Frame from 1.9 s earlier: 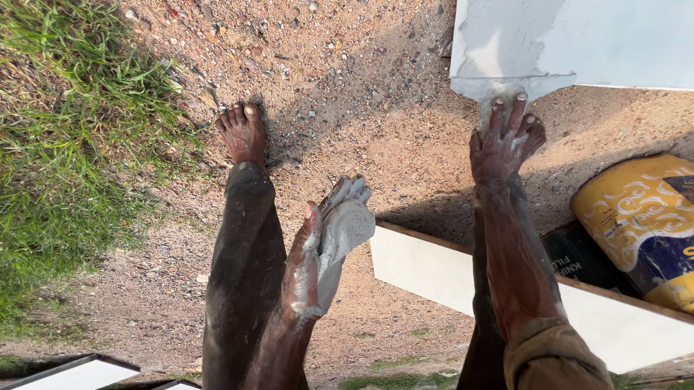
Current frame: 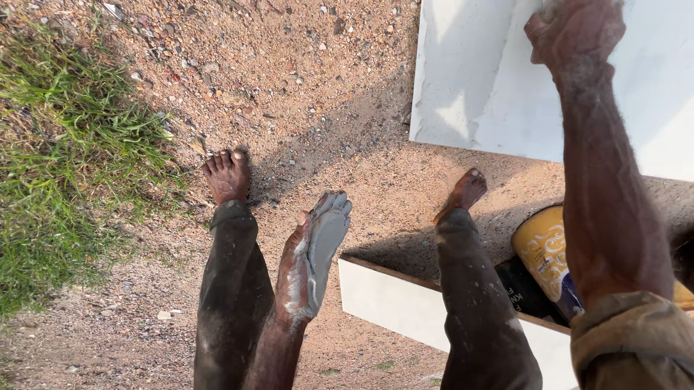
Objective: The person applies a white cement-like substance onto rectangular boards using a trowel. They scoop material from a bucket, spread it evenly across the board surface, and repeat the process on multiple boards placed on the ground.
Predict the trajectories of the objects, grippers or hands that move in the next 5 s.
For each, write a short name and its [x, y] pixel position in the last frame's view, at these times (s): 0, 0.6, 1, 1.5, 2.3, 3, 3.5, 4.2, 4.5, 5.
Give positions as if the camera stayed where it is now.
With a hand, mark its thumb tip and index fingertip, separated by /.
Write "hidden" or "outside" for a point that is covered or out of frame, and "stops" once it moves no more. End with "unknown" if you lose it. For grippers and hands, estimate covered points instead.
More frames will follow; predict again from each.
wide T-shaped putty scraper: hidden [500, 142] [491, 162] [421, 267] [657, 22] [642, 38] [633, 49] [512, 175] [596, 71] [516, 138]
left hand: [300, 217]/[331, 199] [312, 238]/[339, 218] [319, 242]/[346, 221] [359, 238]/[383, 219] [373, 240]/[373, 210] [362, 221]/[369, 202] [370, 231]/[372, 206] [381, 244]/[379, 218] [376, 245]/[376, 214] [346, 251]/[361, 216]
right hand: [536, 20]/outside [469, 172]/[501, 147] [462, 181]/[492, 165] [441, 310]/[420, 264] [642, 40]/[659, 33] [629, 22]/[655, 2] [594, 105]/[646, 56] [480, 196]/[523, 176] [553, 110]/[609, 72] [498, 184]/[522, 141]

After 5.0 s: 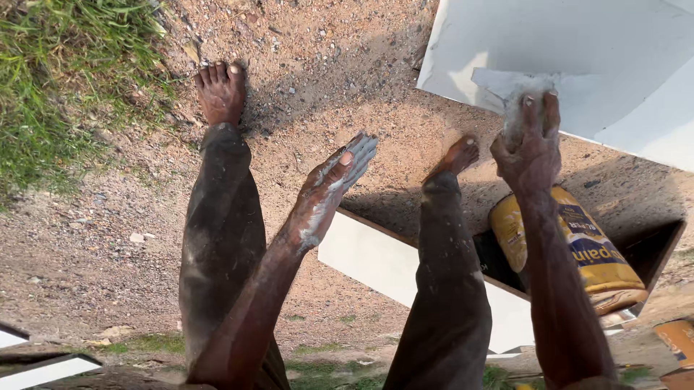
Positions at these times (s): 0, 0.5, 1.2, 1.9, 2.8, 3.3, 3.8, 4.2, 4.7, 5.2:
wide T-shaped putty scraper: [526, 93] [446, 63] [445, 65] [481, 0] outside outside outside [429, 77] [358, 196] [507, 163]
left hand: [346, 159]/[362, 138] [312, 162]/[340, 145] [317, 163]/[345, 147] [310, 158]/[339, 145] [308, 147]/[342, 134] [286, 138]/[330, 120] [289, 126]/[334, 112] [293, 144]/[324, 118] [209, 141]/[280, 95] [248, 114]/[335, 97]
right hand: [498, 140]/[530, 97] [481, 89]/[454, 68] [462, 78]/[444, 57] [510, 39]/outside [542, 31]/outside unknown

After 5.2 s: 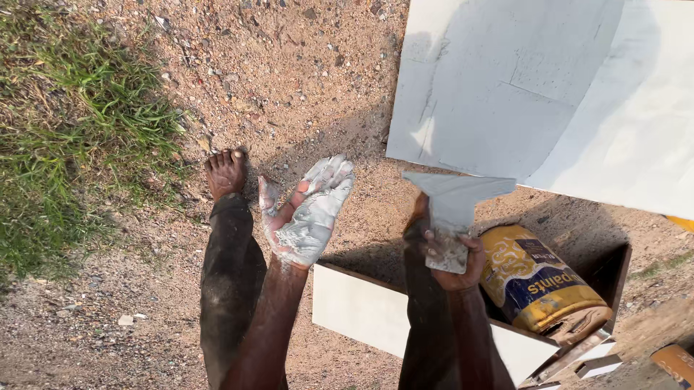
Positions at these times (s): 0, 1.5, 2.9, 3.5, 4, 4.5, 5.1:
wide T-shaped putty scraper: [452, 206] [456, 35] hidden [402, 127] [418, 213] [388, 248] [445, 48]
left hand: [266, 184]/[327, 169] [298, 167]/[342, 159] [276, 176]/[323, 163] [260, 179]/[306, 168] [303, 199]/[335, 193] [282, 185]/[323, 169] [270, 177]/[305, 166]
right hand: [465, 228]/[441, 213] [479, 36]/[474, 27] unknown

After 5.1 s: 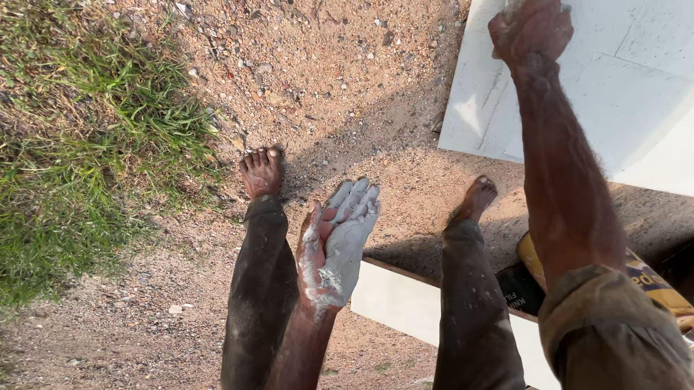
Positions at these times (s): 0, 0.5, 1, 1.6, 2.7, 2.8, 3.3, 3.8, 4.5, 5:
wide T-shaped putty scraper: [514, 9] [512, 16] [511, 23] [468, 190] [589, 268] [607, 279] outside outside outside [662, 165]
left hand: [311, 205]/[349, 183] [309, 199]/[351, 177] [307, 201]/[348, 179] [325, 231]/[357, 206] [539, 249]/[558, 210] [571, 239]/[584, 205] [475, 236]/[471, 209] [436, 244]/[430, 225] [445, 239]/[435, 223] [454, 249]/[441, 230]
right hand: [503, 16]/[531, 6] [505, 7]/[504, 24] [488, 59]/[517, 31] [452, 200]/[467, 183] [597, 324]/[580, 259] [627, 335]/[588, 272] outside outside outside [618, 193]/[669, 170]

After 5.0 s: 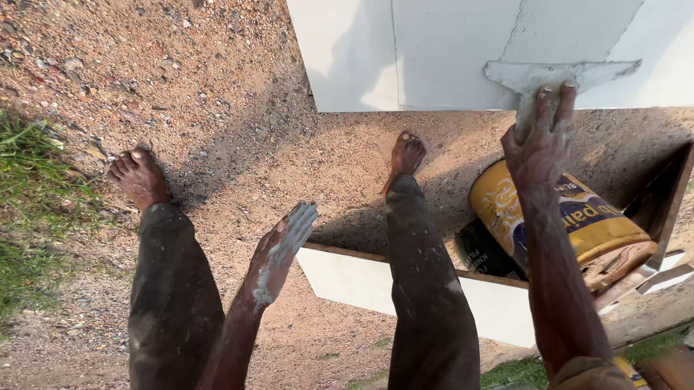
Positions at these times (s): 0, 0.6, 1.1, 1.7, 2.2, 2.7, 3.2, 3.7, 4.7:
wide T-shaped putty scraper: [548, 82] [354, 201] [266, 249] [420, 156] hidden hidden hidden [421, 114] [491, 304]
left hand: [281, 227]/[301, 206] [253, 207]/[288, 198] [86, 235]/[157, 178] [153, 195]/[227, 170] [129, 192]/[199, 166] [120, 191]/[196, 165] [118, 193]/[196, 167] [127, 216]/[199, 184] [389, 211]/[516, 141]
right hand: [514, 126]/[554, 87] [354, 252]/[365, 201] [285, 295]/[276, 242] [430, 175]/[419, 148] outside outside outside [407, 150]/[424, 118] [477, 359]/[500, 296]

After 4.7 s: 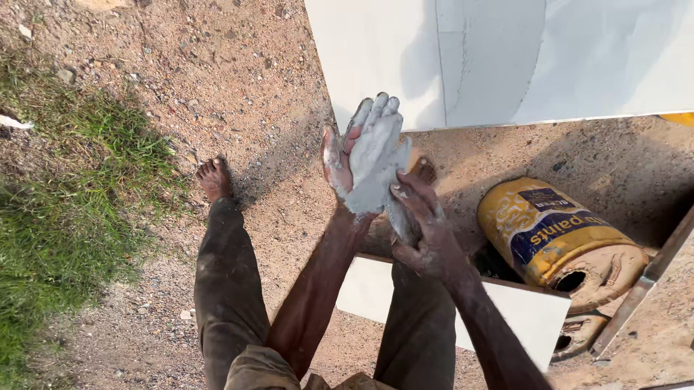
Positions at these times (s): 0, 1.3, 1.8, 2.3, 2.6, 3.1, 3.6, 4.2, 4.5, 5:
wide T-shaped putty scraper: [398, 195] [571, 60] [569, 26] outside outside [530, 113] [466, 170] [544, 119] hidden hidden
left hand: [326, 121]/[382, 92] [376, 96]/[403, 101] [384, 176]/[388, 167] [368, 161]/[388, 164] [371, 162]/[388, 164] [364, 161]/[386, 160] [380, 160]/[396, 156] [403, 176]/[416, 174] [391, 157]/[395, 155] [388, 148]/[395, 150]
right hand: [397, 238]/[397, 184] [579, 85]/[564, 50] outside outside [558, 38]/outside [498, 142]/[534, 120] [466, 189]/[467, 167] [567, 144]/[530, 116] outside outside

